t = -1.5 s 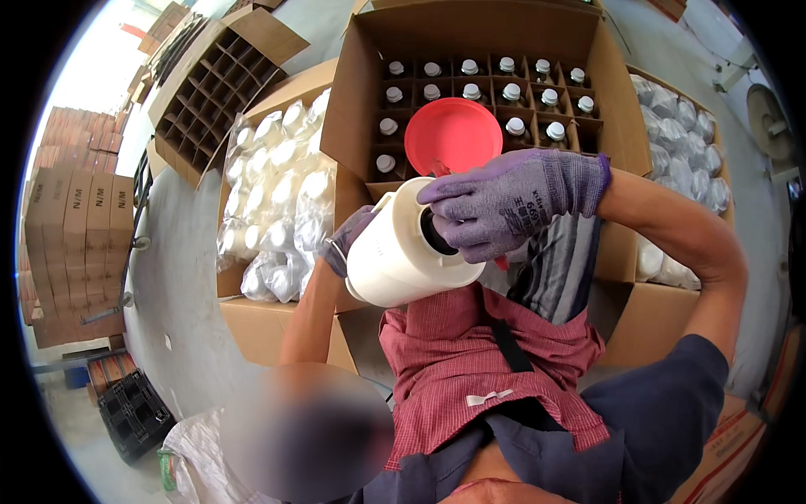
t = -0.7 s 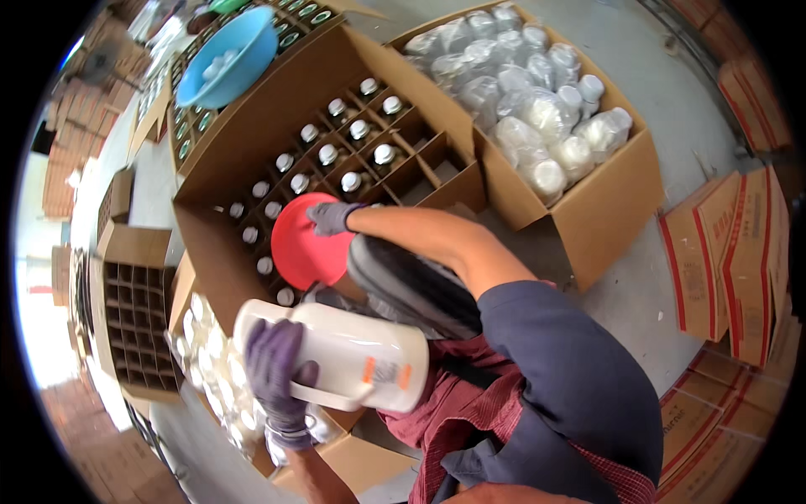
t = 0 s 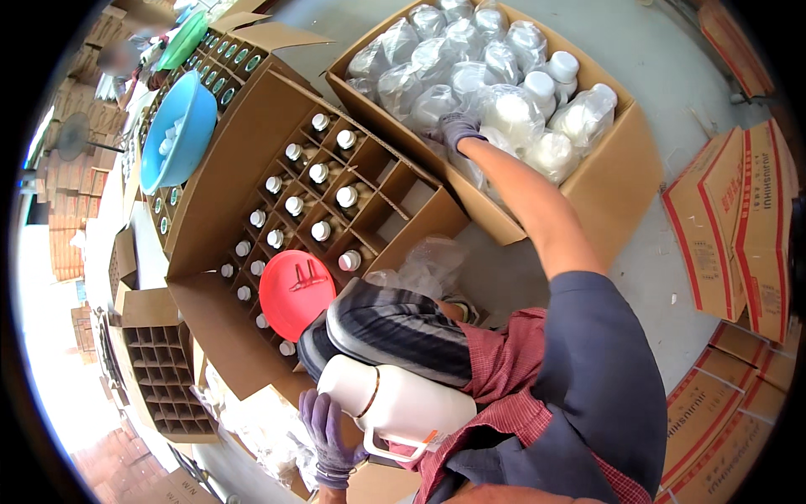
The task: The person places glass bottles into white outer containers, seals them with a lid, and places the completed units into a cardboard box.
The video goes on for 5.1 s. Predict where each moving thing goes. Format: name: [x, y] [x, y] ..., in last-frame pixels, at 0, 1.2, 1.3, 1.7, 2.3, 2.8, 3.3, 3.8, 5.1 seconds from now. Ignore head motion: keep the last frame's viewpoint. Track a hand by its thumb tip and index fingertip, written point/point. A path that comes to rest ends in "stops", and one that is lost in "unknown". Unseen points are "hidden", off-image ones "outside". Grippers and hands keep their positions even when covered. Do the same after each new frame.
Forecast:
cream thermos jug: [405, 406] [423, 395] [423, 395] [423, 395] [425, 399] [288, 313] [446, 26] [491, 78] [633, 93]
clear plastic bag: [441, 126] [208, 333] [240, 317] [320, 391] [422, 413] [280, 281] [485, 5] [491, 67] [641, 91]
white thermos jug: [592, 108] [592, 108] [592, 108] [592, 108] [592, 108] [592, 108] [592, 108] [594, 105] [292, 215]
white cup lid: [603, 96] [603, 96] [603, 96] [603, 96] [603, 96] [603, 96] [603, 96] [604, 95] [386, 229]
left hand: [377, 436]/[334, 403] [274, 294]/[264, 280] [288, 307]/[266, 294] [352, 424]/[369, 421] [372, 422]/[364, 401] [282, 289]/[290, 280] [406, 123]/[428, 119] [487, 154]/[488, 158] [228, 255]/[231, 216]
right hand: [432, 128]/[445, 124] [265, 309]/[227, 247] [312, 275]/[287, 234] [416, 335]/[414, 328] [519, 398]/[513, 392] [560, 139]/[576, 121] [612, 118]/[611, 126] [590, 122]/[591, 128] [495, 208]/[498, 167]

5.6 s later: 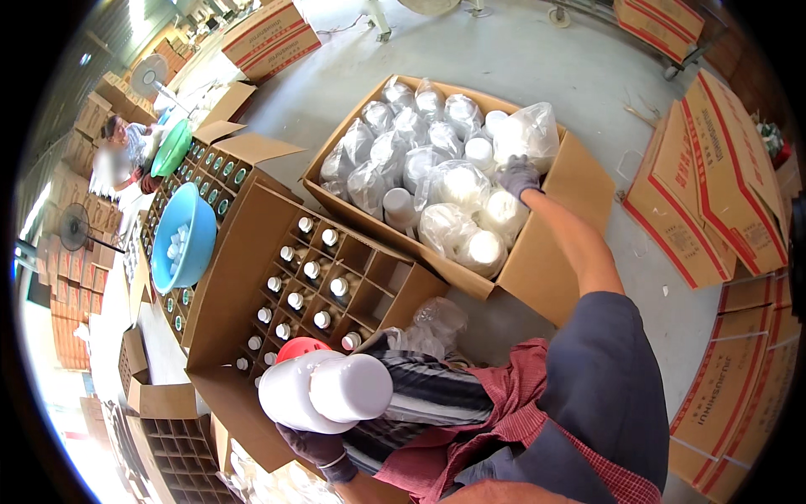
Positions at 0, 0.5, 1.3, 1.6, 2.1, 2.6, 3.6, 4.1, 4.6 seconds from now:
cream thermos jug: [525, 137] [532, 144] [506, 161] stops
clear plastic bag: [533, 131] [540, 138] [514, 149] stops
white thermos jug: [306, 392] [300, 418] [285, 453] [389, 468] [407, 465] stops
white cup lid: [354, 387] [345, 412] [295, 359] [306, 385] stops
white round base with black center: hidden hidden hidden [350, 457] [367, 455] [363, 455] [258, 458] [354, 328] [349, 339]
silver glass bottle with white stopper: [340, 287] [340, 287] [340, 287] [340, 287] [340, 287] [340, 287] [340, 287] [340, 287] [322, 304]
left hand: [275, 445]/[269, 419] [281, 447]/[271, 423] [263, 500]/[251, 472] [315, 471]/[345, 465] [345, 482]/[343, 464] [340, 491]/[331, 470] [303, 453]/[267, 439] [340, 405]/[324, 389] [321, 401]/[306, 386]
right hand: [473, 182]/[486, 168] [489, 160]/[499, 140] [315, 390]/[279, 359] [304, 405]/[282, 387] [386, 437]/[376, 432] [384, 413]/[360, 390] [286, 445]/[255, 432] [360, 327]/[357, 304] [326, 307]/[316, 292]

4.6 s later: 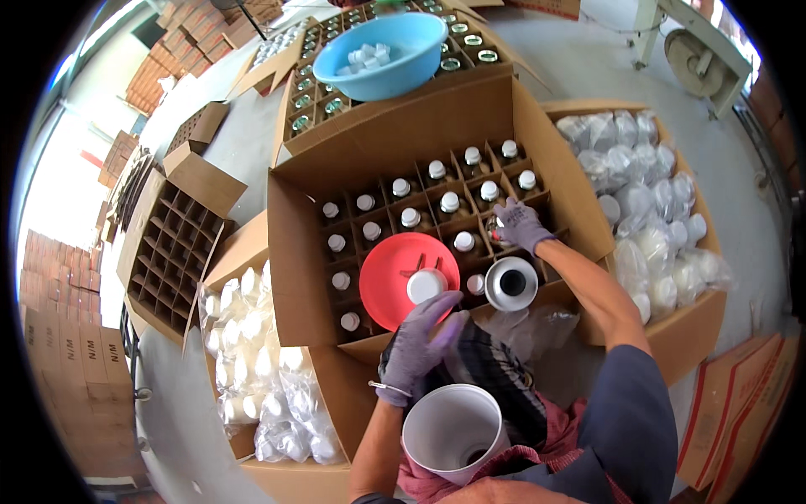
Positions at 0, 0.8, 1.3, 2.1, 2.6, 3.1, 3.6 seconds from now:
white thermos jug: [455, 433] [455, 433] [446, 461] [432, 441] [423, 433] [487, 431] [492, 479]
white round base with black center: [511, 283] [511, 283] [511, 283] [511, 283] [511, 283] [512, 281] [447, 326]
silver glass bottle with white stopper: [502, 227] [428, 412] [479, 480] [468, 434] [527, 444] [494, 429] [480, 447]
left hand: [460, 321]/[456, 293] [386, 374]/[378, 304] [394, 454]/[401, 429] [399, 426]/[417, 400] [385, 418]/[386, 378] [489, 432]/[469, 398] [487, 379]/[473, 330]
right hand: [500, 232]/[504, 212] [518, 398]/[513, 354] [510, 495]/[507, 454] [448, 494]/[439, 432] [500, 471]/[521, 405] [515, 293]/[501, 279] [480, 343]/[477, 293]

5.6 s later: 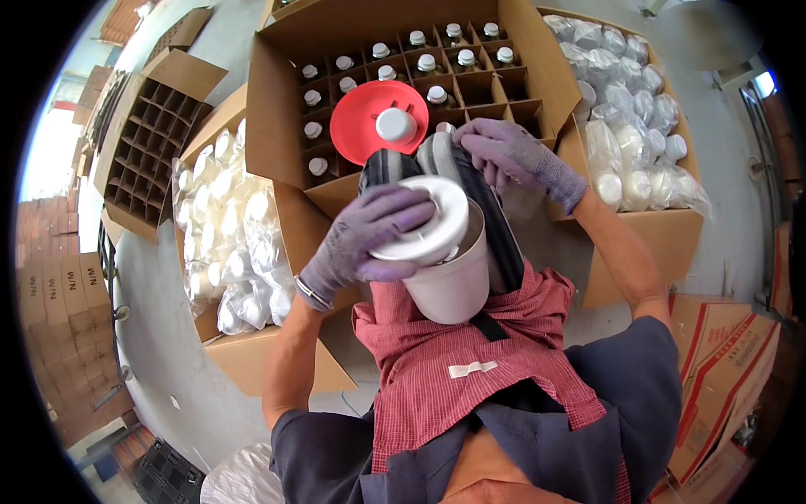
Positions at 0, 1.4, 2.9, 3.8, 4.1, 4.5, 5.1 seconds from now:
red two-pronged tool: hidden hidden hidden [379, 111] [375, 120] [367, 140] [381, 140]
white thermos jug: [448, 275] [505, 305] [293, 109] [299, 102] [284, 175] [325, 265] [352, 237]
white cup lid: [395, 125] [395, 125] [390, 124] [360, 152] hidden hidden hidden
white round base with black center: [422, 220] [549, 278] [265, 60] [266, 70] [294, 118] [354, 239] [389, 197]
left hand: [417, 270]/[433, 209] [455, 278]/[465, 266] [306, 165]/[295, 143] [328, 145]/[306, 127] [236, 190]/[243, 180] [288, 259]/[279, 238] [281, 221]/[296, 220]
right hand: [459, 147]/[451, 151] [549, 281]/[534, 231] [389, 122]/[363, 107] [376, 117]/[349, 149] [409, 130]/[409, 116] [351, 165]/[359, 160] [374, 177]/[386, 171]

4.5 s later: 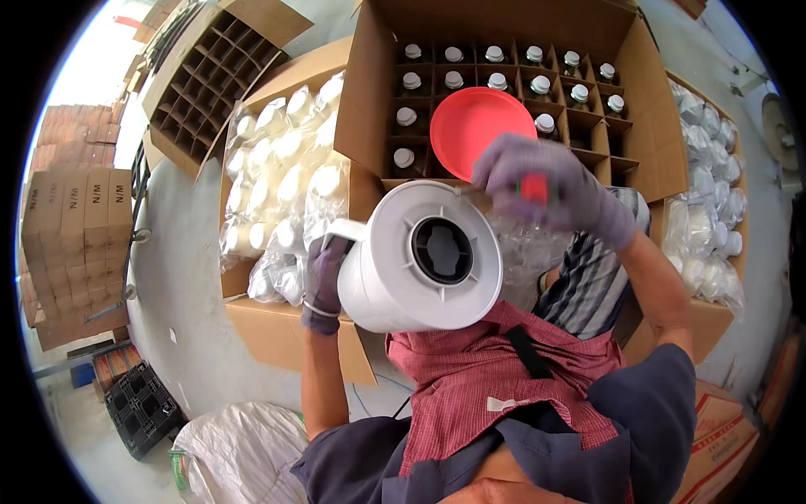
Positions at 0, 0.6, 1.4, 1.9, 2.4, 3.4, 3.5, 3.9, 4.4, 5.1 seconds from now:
red two-pronged tool: [529, 188] [539, 191] [506, 138] [506, 149] stops
white thermos jug: [397, 271] [442, 256] [508, 328] [519, 327] [519, 327] [519, 327] [519, 327] [519, 327] [400, 333] [234, 276]
white cup lid: hidden hidden [505, 256] [535, 267] [535, 267] [535, 267] [535, 267] [535, 267] [324, 325] [215, 278]
white round base with black center: [436, 253] [506, 239] hidden hidden hidden hidden hidden hidden hidden hidden
clear plastic bag: [236, 239] [236, 239] [236, 239] [229, 247] [265, 187] [484, 197] [503, 224] [510, 313] [367, 339] [226, 279]
left hand: [360, 256]/[355, 229] [378, 225]/[391, 225] [507, 335]/[535, 319] [245, 237]/[237, 239] [311, 179]/[321, 155] [457, 228]/[452, 196] [463, 263]/[475, 268] [438, 336]/[444, 331] [363, 367]/[375, 348] [245, 292]/[248, 290]
right hand: [499, 205]/[505, 201] [519, 228]/[522, 218] [514, 141]/[511, 128] [561, 170]/[555, 156] [482, 151]/[462, 124] [576, 160]/[578, 144] [596, 202]/[599, 188] [563, 390]/[558, 383] [483, 341]/[459, 325] [429, 251]/[415, 237]

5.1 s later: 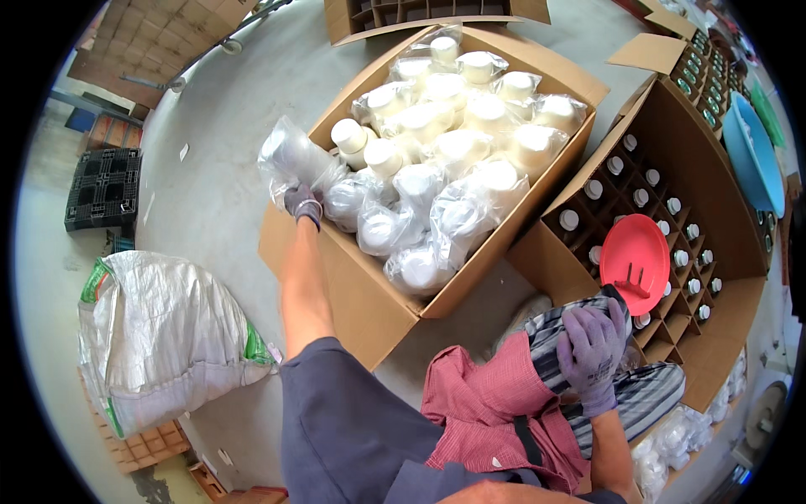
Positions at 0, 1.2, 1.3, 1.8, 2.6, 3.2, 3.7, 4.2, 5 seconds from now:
white cup lid: [282, 147] [303, 166] [303, 166] [303, 166] hidden hidden hidden hidden hidden
clear plastic bag: [295, 159] [309, 171] stops
cream thermos jug: [387, 159] [381, 158] [375, 155] [554, 210] [690, 307] [675, 397] [677, 389] [692, 399] [571, 445]
cream cup lid: [380, 154] [375, 154] [375, 144] [578, 262] [650, 273] [678, 277] stops
cream round base with black center: hidden hidden hidden hidden [681, 327] [665, 387] [678, 406] [689, 420] [610, 261]
left hand: [298, 185]/[301, 184] [353, 172]/[349, 170] [366, 161]/[362, 162] [499, 263]/[494, 259] [610, 283]/[624, 290] [618, 338]/[633, 322] [601, 322]/[609, 303] [600, 367]/[611, 354] [505, 408]/[514, 389]
right hand: [566, 333]/[570, 315] [557, 332]/[562, 314] [560, 330]/[566, 311] [573, 310]/[605, 247] [710, 348]/[685, 299] [619, 437]/[619, 454] [682, 446]/[700, 379] [666, 465]/[719, 393] [646, 283]/[659, 273]

